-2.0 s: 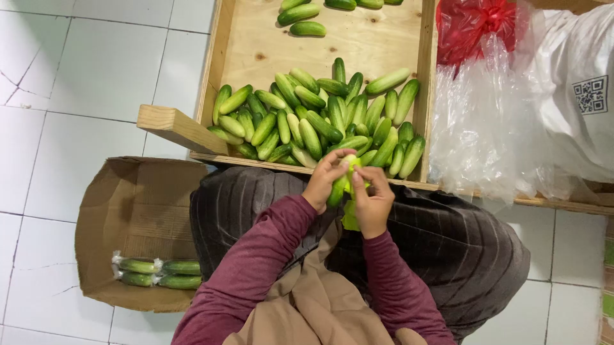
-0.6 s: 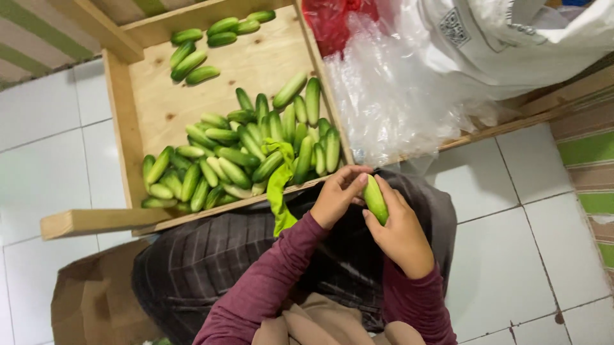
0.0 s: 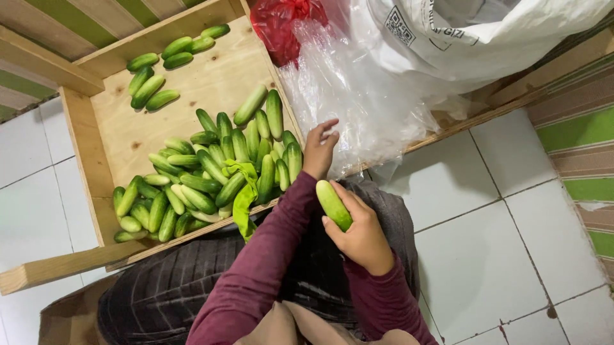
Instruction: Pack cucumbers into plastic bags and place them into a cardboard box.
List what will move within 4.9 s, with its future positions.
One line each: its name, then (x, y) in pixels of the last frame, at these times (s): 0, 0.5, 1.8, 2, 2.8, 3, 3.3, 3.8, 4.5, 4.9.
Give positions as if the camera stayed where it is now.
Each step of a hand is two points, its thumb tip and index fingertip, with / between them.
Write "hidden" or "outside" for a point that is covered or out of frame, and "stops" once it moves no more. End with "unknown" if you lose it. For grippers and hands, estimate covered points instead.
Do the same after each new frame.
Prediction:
pale green cucumber: (334, 205) (334, 203) (326, 202) (339, 200) (231, 221) (190, 231) (210, 204) (209, 193) (186, 225) (178, 233)
clear plastic bag: hidden hidden (319, 118) (277, 108) (217, 236) (170, 238) (180, 219) (181, 204) (178, 218) (206, 221)
left hand: (338, 133)/(336, 120) (350, 106)/(338, 97) (313, 113)/(314, 113) (291, 123)/(294, 113) (197, 262)/(195, 252) (164, 237)/(184, 212) (170, 207)/(182, 206) (192, 212)/(188, 214) (166, 224)/(183, 228) (202, 223)/(200, 214)
right hand: (325, 217)/(329, 179) (326, 215)/(328, 178) (317, 216)/(324, 179) (322, 209)/(340, 177) (205, 237)/(220, 210) (171, 248)/(171, 223) (200, 221)/(195, 195) (207, 216)/(202, 168) (191, 237)/(189, 214) (183, 244)/(175, 214)

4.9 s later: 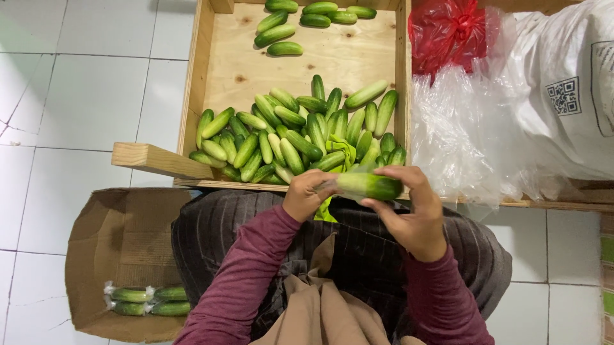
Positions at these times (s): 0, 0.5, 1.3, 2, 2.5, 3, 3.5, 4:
pale green cucumber: (369, 186) (336, 198) (325, 203) (341, 203) (321, 191) (315, 189) (334, 204) (330, 194)
clear plastic bag: (343, 183) (339, 200) (339, 209) (371, 190) (318, 150) (316, 152) (366, 180) (353, 166)
left hand: (338, 183)/(341, 174) (349, 207)/(340, 189) (348, 212)/(341, 198) (358, 214)/(343, 205) (336, 185)/(331, 180) (328, 179)/(327, 173) (349, 209)/(346, 200) (346, 200)/(342, 189)
right hand: (362, 197)/(384, 169) (328, 231)/(343, 177) (335, 210)/(337, 209) (425, 178)/(425, 174) (348, 199)/(347, 189) (352, 201)/(352, 197) (364, 179)/(364, 171) (411, 157)/(406, 140)

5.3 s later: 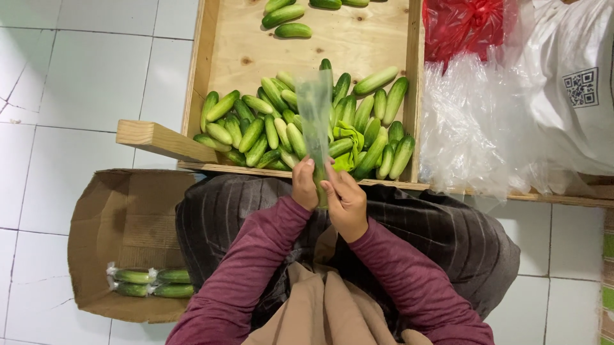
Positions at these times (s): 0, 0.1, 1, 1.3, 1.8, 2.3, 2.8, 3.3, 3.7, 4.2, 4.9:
pale green cucumber: (321, 184) (322, 184) (321, 170) (320, 170) (312, 190) (316, 197) (323, 205) (322, 204) (324, 206) (318, 211) (334, 203)
clear plastic bag: (317, 134) (317, 134) (314, 128) (314, 129) (300, 148) (326, 164) (348, 176) (348, 174) (354, 180) (354, 179) (360, 170)
left hand: (309, 161)/(329, 161) (310, 169)/(314, 158) (336, 157)/(322, 148) (334, 152)/(333, 146) (315, 146)/(321, 152) (295, 164)/(334, 138) (323, 177)/(350, 145) (317, 176)/(347, 149) (332, 178)/(355, 153) (352, 205)/(360, 161) (351, 178)/(350, 181)
right hand: (325, 181)/(328, 161) (324, 181)/(327, 162) (319, 190)/(327, 155) (322, 183)/(329, 157) (312, 199)/(306, 180) (328, 182)/(337, 155) (386, 147)/(383, 146) (324, 181)/(326, 172) (410, 142)/(405, 140) (340, 175)/(340, 168) (401, 150)/(389, 157)

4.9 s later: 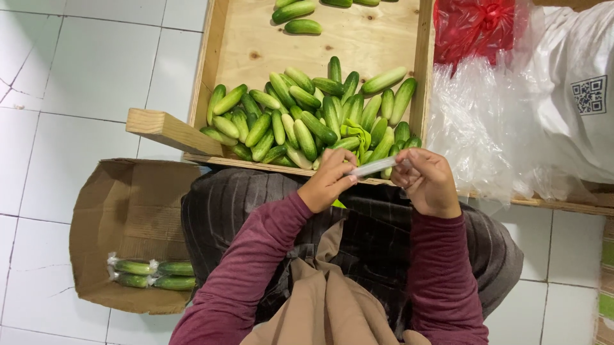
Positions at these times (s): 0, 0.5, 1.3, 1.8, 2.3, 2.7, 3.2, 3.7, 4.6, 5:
pale green cucumber: (340, 202) (350, 197) (362, 161) (362, 159) (348, 165) (349, 173) (350, 185) (348, 181) (340, 185) (342, 187)
clear plastic bag: (367, 170) (354, 181) (357, 159) (357, 158) (342, 160) (333, 157) (347, 175) (345, 173) (340, 176) (343, 178)
left hand: (358, 177)/(356, 181) (351, 175)/(354, 169) (327, 149)/(325, 144) (326, 147)/(326, 143) (332, 153)/(332, 152) (332, 155)/(335, 155) (346, 167)/(345, 162) (344, 166)/(340, 164) (337, 160)/(339, 153) (342, 160)/(342, 154)
right hand: (409, 151)/(397, 157) (390, 154)/(390, 140) (353, 165)/(354, 158) (329, 166)/(324, 164) (333, 175)/(329, 169) (335, 171)/(329, 170) (352, 163)/(347, 160) (352, 160)/(350, 151) (344, 165)/(348, 164) (350, 162)/(354, 153)

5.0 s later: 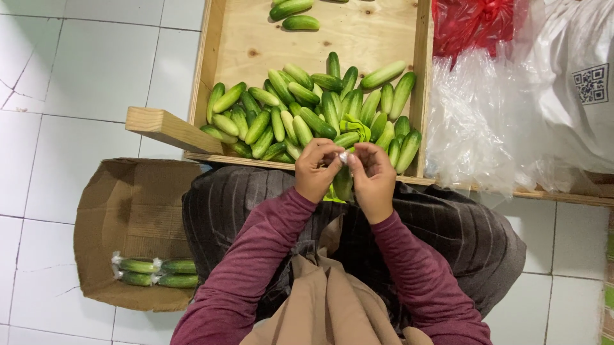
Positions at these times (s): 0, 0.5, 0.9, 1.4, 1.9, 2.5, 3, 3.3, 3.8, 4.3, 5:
pale green cucumber: (342, 181) (346, 186) (355, 179) (347, 165) (277, 192) (159, 253) (198, 246) (198, 247) (191, 249) stops
clear plastic bag: (343, 172) (347, 178) (358, 172) (346, 158) (274, 185) (151, 250) (193, 245) (193, 247) (186, 248) stops
left hand: (342, 154)/(342, 148) (349, 161)/(348, 143) (358, 170)/(360, 152) (346, 154)/(341, 141) (256, 196)/(250, 179) (209, 268)/(209, 264) (199, 284)/(202, 276) (201, 286)/(205, 280) (198, 286)/(202, 278) (187, 251)/(188, 242) (343, 159)/(333, 141)
right hand: (350, 156)/(354, 147) (355, 156)/(354, 158) (375, 144)/(374, 148) (360, 153)/(353, 153) (275, 215)/(275, 188) (147, 274)/(152, 254) (194, 253)/(196, 242) (193, 254)/(195, 244) (187, 258)/(197, 247) (134, 249)/(125, 224) (383, 168)/(388, 156)

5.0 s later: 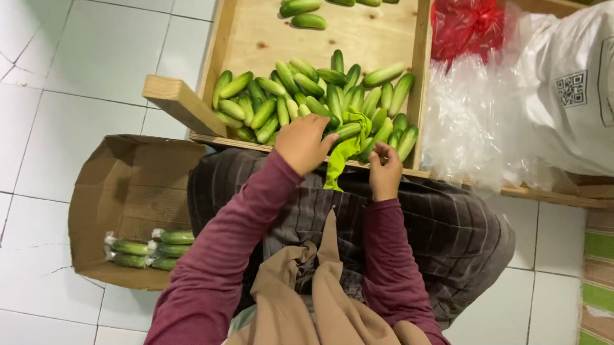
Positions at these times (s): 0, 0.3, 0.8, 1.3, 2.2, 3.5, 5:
lime green cloth: (343, 153) (343, 153) (347, 146) (370, 144) (371, 150) (358, 163) (369, 164)
dark green cucumber: (321, 112) (321, 112) (323, 113) (329, 116) (361, 133) (354, 150) (355, 157)
left hand: (336, 136)/(327, 120) (322, 119)/(312, 104) (329, 107)/(307, 93) (340, 117)/(331, 103) (364, 136)/(358, 134) (352, 139)/(356, 130) (357, 143)/(362, 134)
right hand: (373, 153)/(378, 143) (355, 154)/(371, 139) (343, 150)/(354, 144) (389, 140)/(389, 149) (390, 135)/(390, 129) (367, 147)/(367, 138) (374, 144)/(389, 127)

